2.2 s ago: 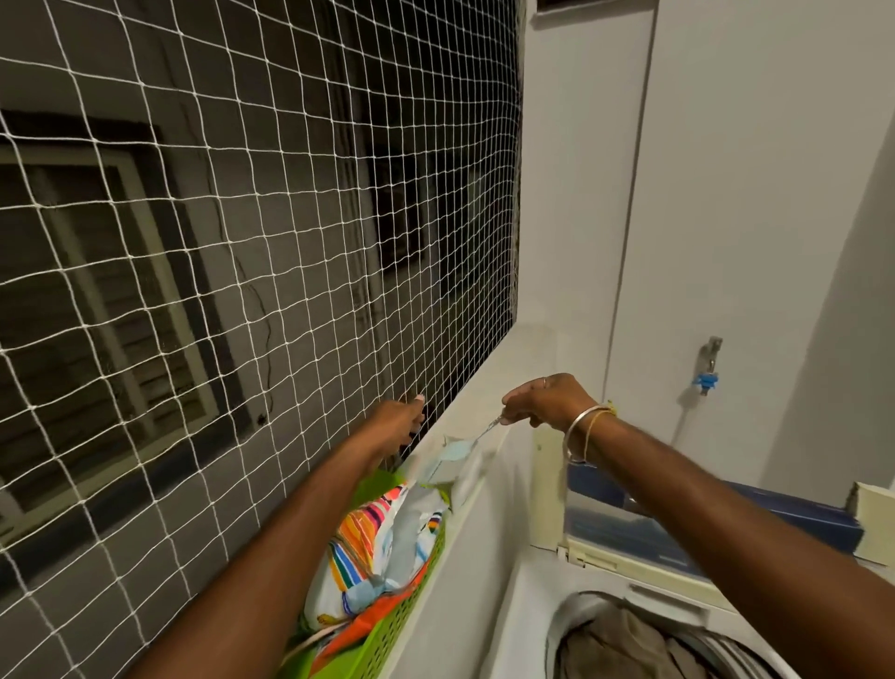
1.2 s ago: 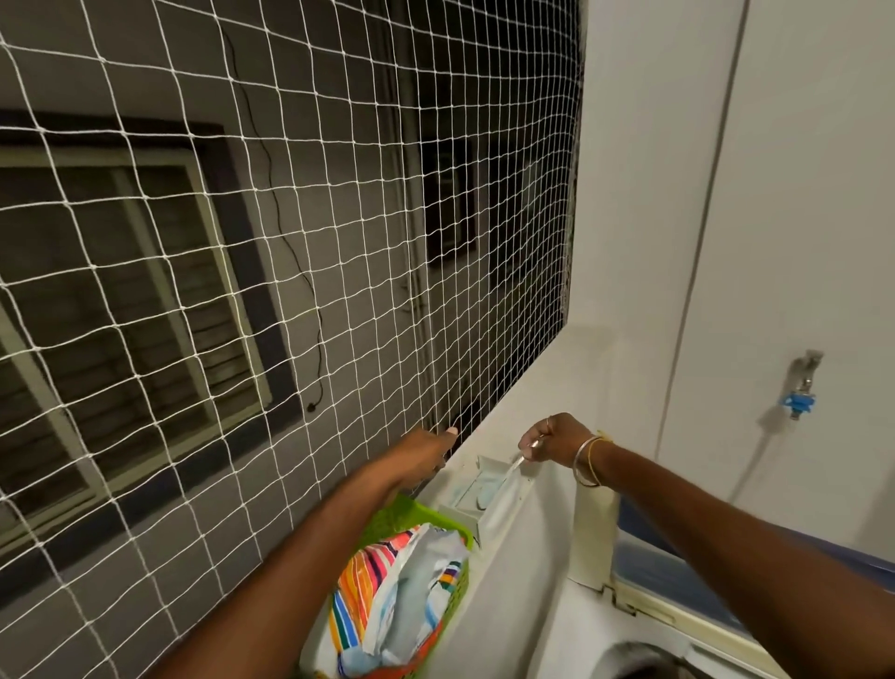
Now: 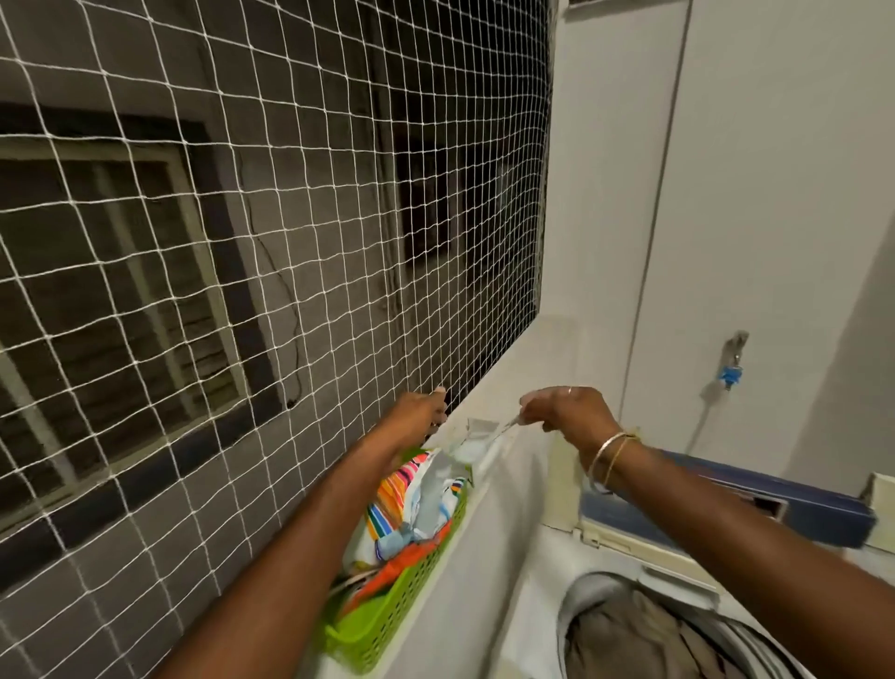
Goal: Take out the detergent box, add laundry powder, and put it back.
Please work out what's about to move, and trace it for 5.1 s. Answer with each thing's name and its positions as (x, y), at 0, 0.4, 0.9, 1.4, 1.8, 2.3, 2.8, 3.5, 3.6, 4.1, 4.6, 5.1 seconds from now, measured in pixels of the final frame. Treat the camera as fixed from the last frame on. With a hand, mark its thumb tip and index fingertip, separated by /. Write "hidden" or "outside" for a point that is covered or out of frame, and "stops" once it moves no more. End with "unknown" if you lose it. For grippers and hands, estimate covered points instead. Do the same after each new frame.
metal spoon: (498, 433) (487, 443) (475, 456) (460, 470) (480, 439) (492, 409) (494, 425) (504, 406) (508, 418) (461, 464) (458, 451) hidden
left hand: (442, 389)/(448, 411) (433, 385)/(442, 405) (426, 388)/(434, 404) (445, 379)/(451, 397) (459, 367)/(462, 389) (457, 375)/(458, 398) (448, 383)/(449, 404) (446, 382)/(450, 404) (443, 380)/(447, 402) (449, 385)/(454, 408) (468, 369)/(468, 390) (529, 391)/(507, 376)
right hand: (526, 417)/(521, 407) (447, 481)/(431, 481) (431, 488)/(421, 495) (481, 461)/(479, 453) (513, 413)/(512, 411) (518, 389)/(517, 386) (510, 413)/(511, 405) (528, 394)/(525, 389) (536, 399)/(530, 393) (476, 456)/(471, 449) (482, 424)/(479, 428) (530, 399)/(522, 405)

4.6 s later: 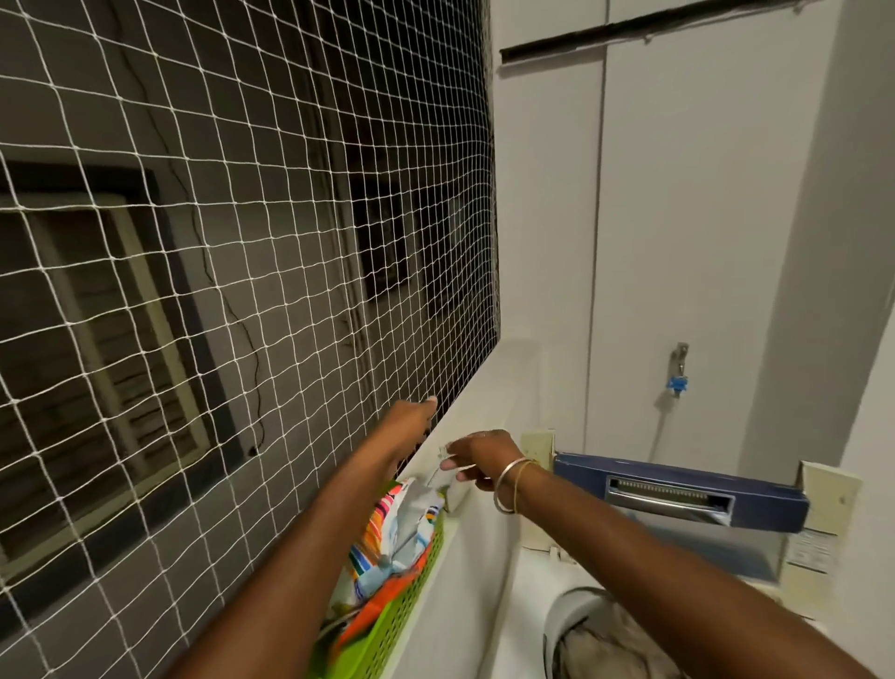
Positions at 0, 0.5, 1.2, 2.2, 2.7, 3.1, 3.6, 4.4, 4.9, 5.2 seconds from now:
white detergent drawer: (442, 473) (451, 470) (463, 464) (539, 481) (618, 547) (671, 597) (697, 636) (663, 613) (667, 597) (665, 604)
left hand: (435, 398)/(437, 418) (495, 414)/(473, 401) (456, 486)/(431, 498) (510, 494)/(490, 477) (580, 544)/(570, 519) (628, 586)/(619, 562) (650, 635)/(637, 610) (628, 613)/(620, 594) (634, 599)/(625, 585) (633, 603)/(627, 592)
right hand: (453, 450)/(450, 454) (497, 422)/(490, 428) (466, 440)/(469, 445) (569, 474)/(567, 475) (662, 555)/(665, 557) (714, 617)/(711, 602) (737, 662)/(729, 634) (700, 639)/(696, 615) (702, 618)/(702, 601) (697, 615)/(694, 617)

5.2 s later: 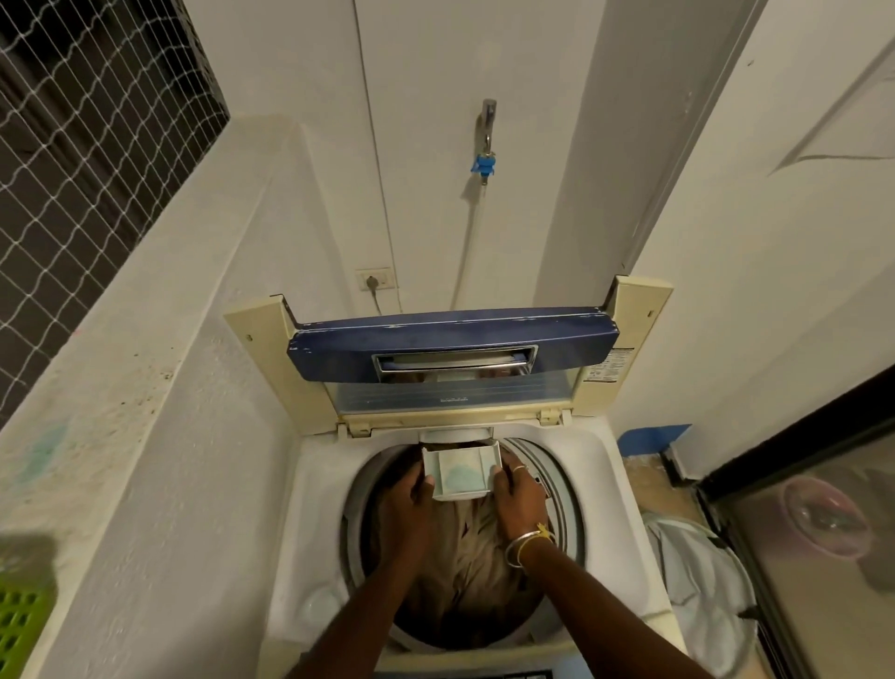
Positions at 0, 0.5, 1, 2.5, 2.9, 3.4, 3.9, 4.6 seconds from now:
white detergent drawer: (461, 470) (456, 454) stops
left hand: (429, 475)/(425, 457) (426, 459)/(420, 446) (429, 455)/(420, 446) (424, 450)/(418, 444) (425, 447)/(422, 444) stops
right hand: (495, 463)/(493, 459) (490, 450)/(487, 446) (492, 446)/(490, 441) (486, 448)/(483, 447) (486, 442)/(483, 442) (487, 447)/(488, 441) stops

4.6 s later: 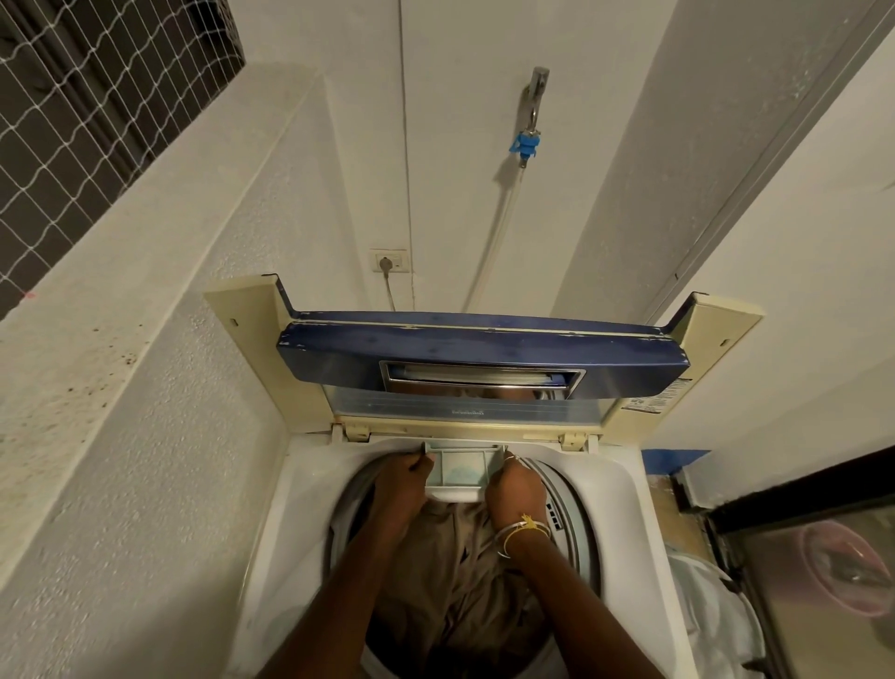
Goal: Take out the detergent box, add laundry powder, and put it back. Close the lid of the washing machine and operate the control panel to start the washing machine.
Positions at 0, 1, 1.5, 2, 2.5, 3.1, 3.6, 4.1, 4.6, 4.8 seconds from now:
left hand: (428, 453)/(429, 454) (430, 443)/(432, 448) (411, 454)/(418, 464) (426, 467)/(424, 458) (419, 468)/(429, 454) (428, 495)/(423, 470) (414, 558)/(410, 522) (442, 633)/(423, 570) (449, 570)/(441, 497) (440, 506)/(451, 441)

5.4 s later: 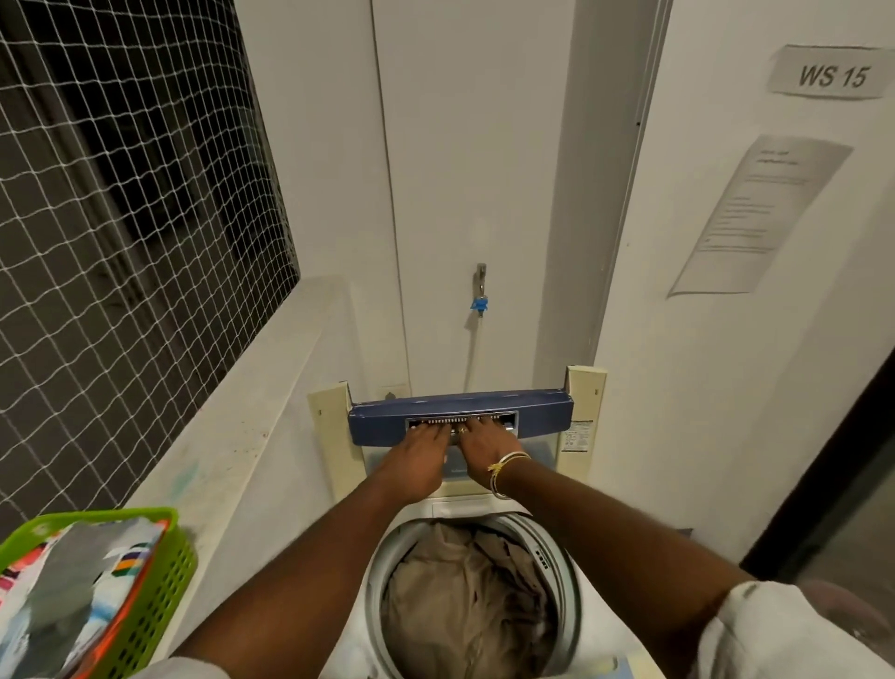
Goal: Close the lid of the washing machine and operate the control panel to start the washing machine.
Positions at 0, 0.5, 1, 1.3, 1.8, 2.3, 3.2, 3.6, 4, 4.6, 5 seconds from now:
blue and cream folding washing machine lid: (461, 427) (464, 454) (463, 524) (469, 548) (472, 558) stops
left hand: (440, 463)/(451, 428) (452, 469)/(446, 475) (455, 563)/(454, 573) (453, 646)/(452, 666) (448, 671)/outside (454, 669)/(460, 653) outside outside outside outside outside
right hand: (470, 458)/(462, 436) (468, 473)/(468, 472) (469, 570)/(479, 576) (488, 644)/(491, 654) outside/(490, 670) (503, 665)/(502, 634) outside outside outside outside outside

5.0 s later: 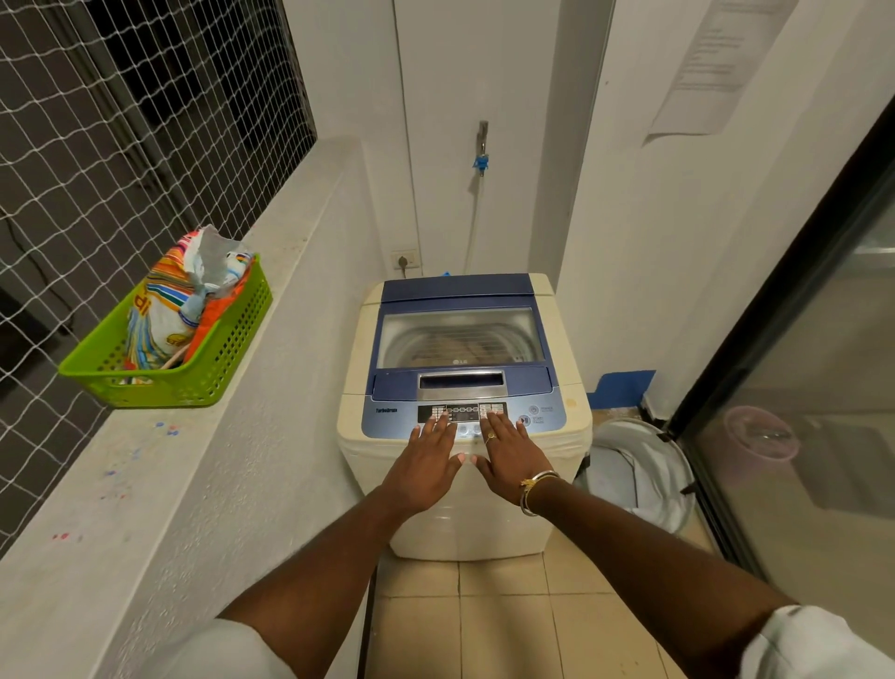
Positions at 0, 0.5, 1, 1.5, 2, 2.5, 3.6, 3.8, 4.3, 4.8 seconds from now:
left hand: (462, 451)/(453, 418) (461, 458)/(452, 424) (461, 458)/(452, 424) (459, 458)/(450, 425) (475, 445)/(466, 413) (500, 433)/(491, 401) (467, 440)/(460, 408) (461, 438)/(454, 407) (450, 432)/(440, 398) (455, 434)/(440, 393)
right hand: (473, 452)/(484, 416) (474, 456)/(483, 418) (473, 458)/(482, 420) (469, 459)/(477, 426) (490, 447)/(500, 417) (517, 442)/(527, 413) (510, 421)/(518, 407) (491, 421)/(501, 397) (474, 422)/(487, 387) (471, 423)/(485, 385)

